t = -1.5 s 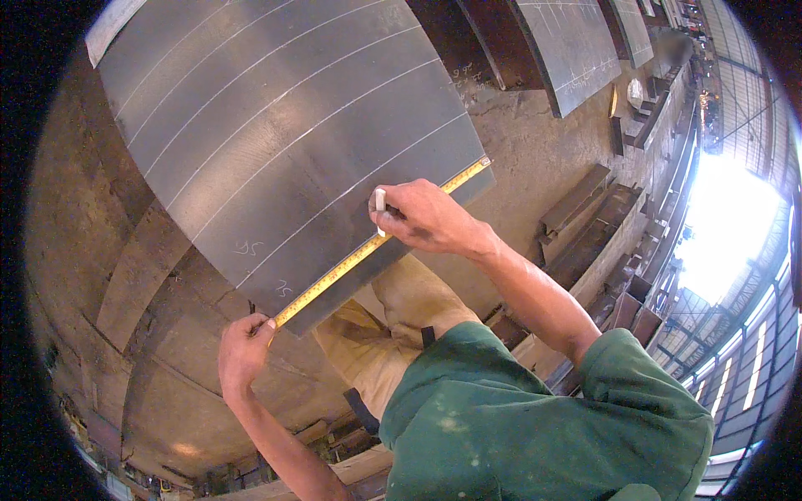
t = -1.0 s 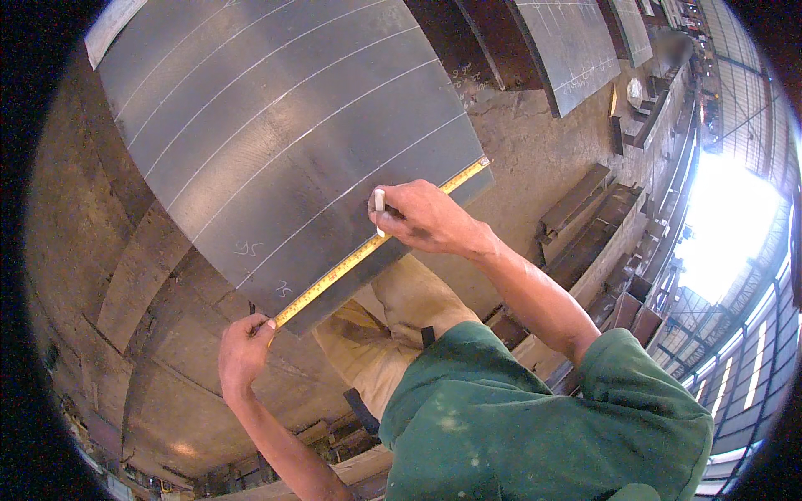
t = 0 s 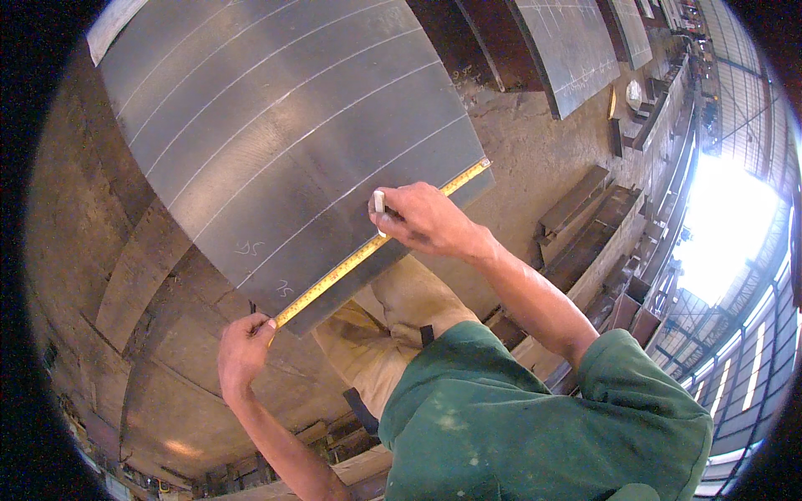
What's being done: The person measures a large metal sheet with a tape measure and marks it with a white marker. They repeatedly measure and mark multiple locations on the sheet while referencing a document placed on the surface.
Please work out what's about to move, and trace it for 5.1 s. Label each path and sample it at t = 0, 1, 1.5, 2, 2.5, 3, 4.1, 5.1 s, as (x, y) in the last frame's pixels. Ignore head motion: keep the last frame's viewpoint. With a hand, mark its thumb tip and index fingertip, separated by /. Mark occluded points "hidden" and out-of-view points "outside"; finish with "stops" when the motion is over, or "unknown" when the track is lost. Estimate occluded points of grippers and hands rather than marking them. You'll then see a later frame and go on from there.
yellow tape measure: (368, 248) (376, 242) (380, 241) (375, 243) (358, 215) (410, 210) (374, 224) (366, 225)
white chalk marker stick: (380, 208) (478, 216) (414, 253) (421, 248) (510, 210) (462, 248) (471, 206) (400, 212)
left hand: (271, 324)/(267, 330) (273, 323)/(267, 329) (273, 323)/(266, 330) (272, 327)/(266, 332) (265, 288)/(262, 295) (437, 189)/(420, 195) (262, 287)/(279, 286) (272, 302)/(272, 307)
right hand: (377, 217)/(383, 211) (465, 206)/(459, 204) (409, 250)/(398, 233) (411, 242)/(408, 227) (504, 209)/(504, 205) (457, 253)/(457, 247) (464, 210)/(464, 216) (380, 218)/(392, 225)

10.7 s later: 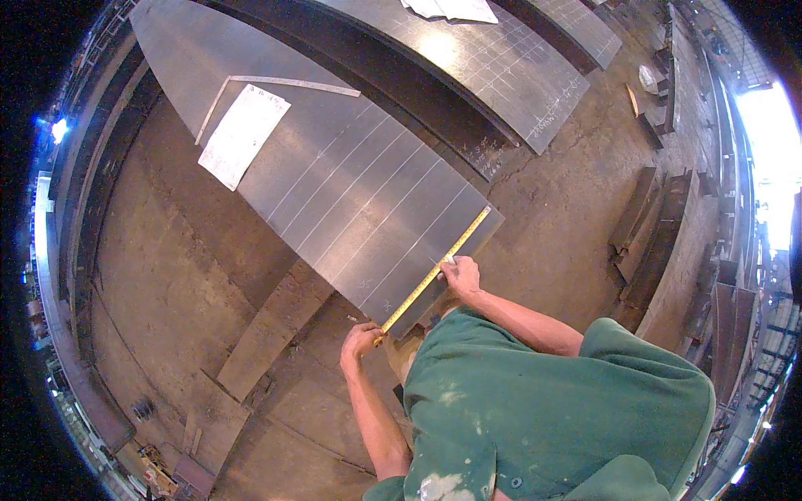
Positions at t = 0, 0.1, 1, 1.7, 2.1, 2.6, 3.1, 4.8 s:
yellow tape measure: (434, 272) (433, 274) (432, 273) (431, 273) (430, 272) (429, 274) (431, 273) (333, 183)
white chalk marker stick: (450, 259) (449, 260) (448, 261) (447, 258) (446, 258) (444, 260) (447, 259) (358, 166)
left hand: (381, 333)/(381, 334) (379, 333)/(380, 334) (380, 333)/(379, 333) (381, 333)/(380, 333) (380, 334)/(378, 333) (376, 332)/(377, 332) (378, 332)/(379, 331) (268, 243)/(271, 247)
right hand: (444, 264)/(449, 270) (443, 265)/(448, 271) (439, 266)/(444, 270) (442, 263)/(447, 268) (437, 264)/(444, 271) (437, 264)/(446, 269) (439, 262)/(445, 269) (352, 161)/(354, 173)

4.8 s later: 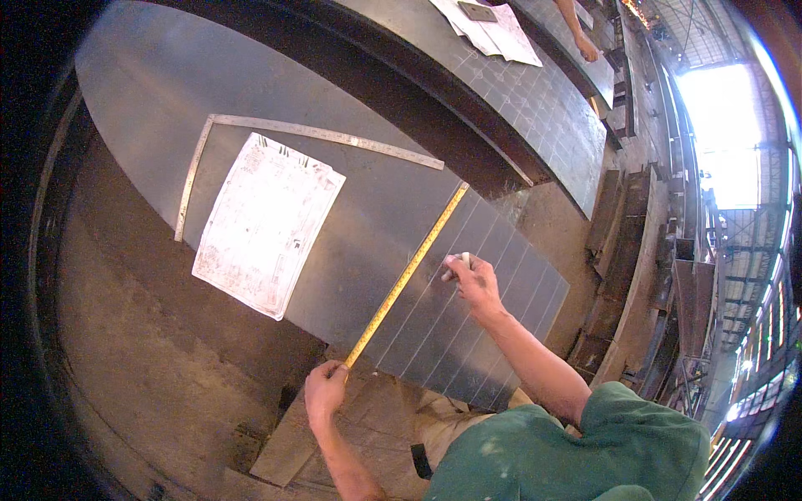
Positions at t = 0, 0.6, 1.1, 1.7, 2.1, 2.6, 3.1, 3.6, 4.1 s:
white chalk marker stick: (456, 264) (473, 243) (482, 167) (470, 175) (472, 175) (475, 173) stops
right hand: (450, 259)/(447, 270) (471, 231)/(461, 249) (473, 173)/(475, 174) (463, 182)/(470, 183) (465, 181)/(470, 181) (464, 178)/(468, 176) (466, 176)/(470, 174) stops

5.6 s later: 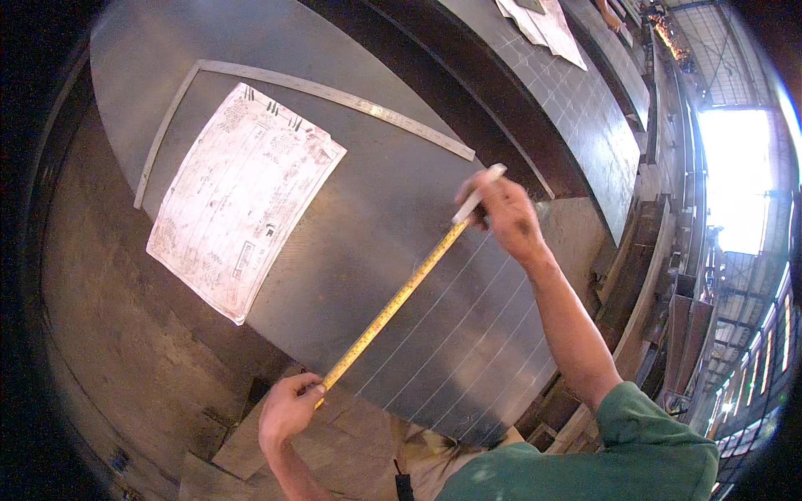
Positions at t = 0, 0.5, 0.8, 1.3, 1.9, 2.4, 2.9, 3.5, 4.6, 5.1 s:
white chalk marker stick: (479, 194) (440, 225) (439, 224) (427, 226) (405, 243) (405, 245) (406, 242) (403, 247) stops
right hand: (472, 184)/(463, 203) (427, 224)/(429, 234) (429, 222)/(431, 235) (417, 230)/(423, 231) (401, 253)/(416, 249) (399, 254)/(415, 248) (399, 252)/(416, 246) (396, 257)/(411, 252) stops

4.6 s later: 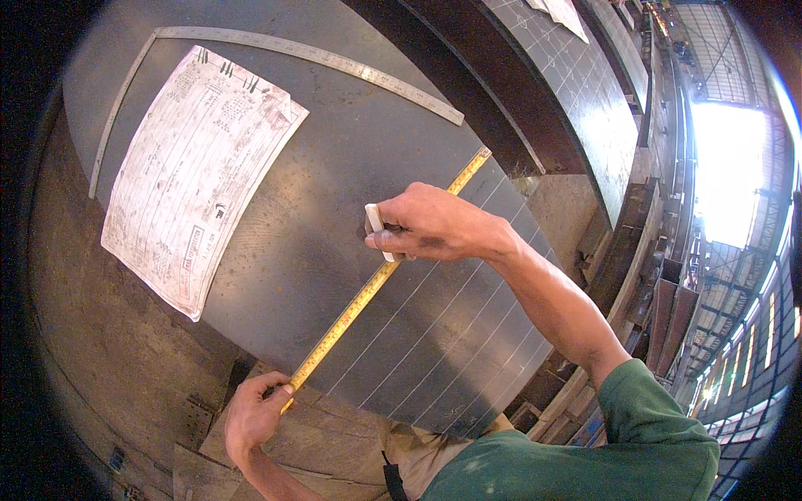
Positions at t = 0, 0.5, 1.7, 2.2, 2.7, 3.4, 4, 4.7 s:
yellow tape measure: (385, 272) (385, 271) (370, 263) (457, 283) (498, 358) (481, 328) (459, 330) (461, 323)
white chalk marker stick: (378, 229) (379, 228) (602, 256) (628, 316) (612, 295) (555, 224) (533, 228) (539, 226)
left hand: (290, 389)/(289, 389) (290, 389)/(288, 392) (285, 383)/(286, 383) (351, 419)/(346, 408) (441, 463)/(432, 453) (417, 421)/(409, 409) (390, 417)/(384, 409) (390, 412)/(380, 407)
right hand: (369, 241)/(389, 235) (372, 241)/(391, 235) (600, 253)/(594, 241) (634, 313)/(623, 306) (610, 291)/(602, 287) (543, 231)/(542, 225) (527, 236)/(527, 231) (529, 233)/(526, 230)

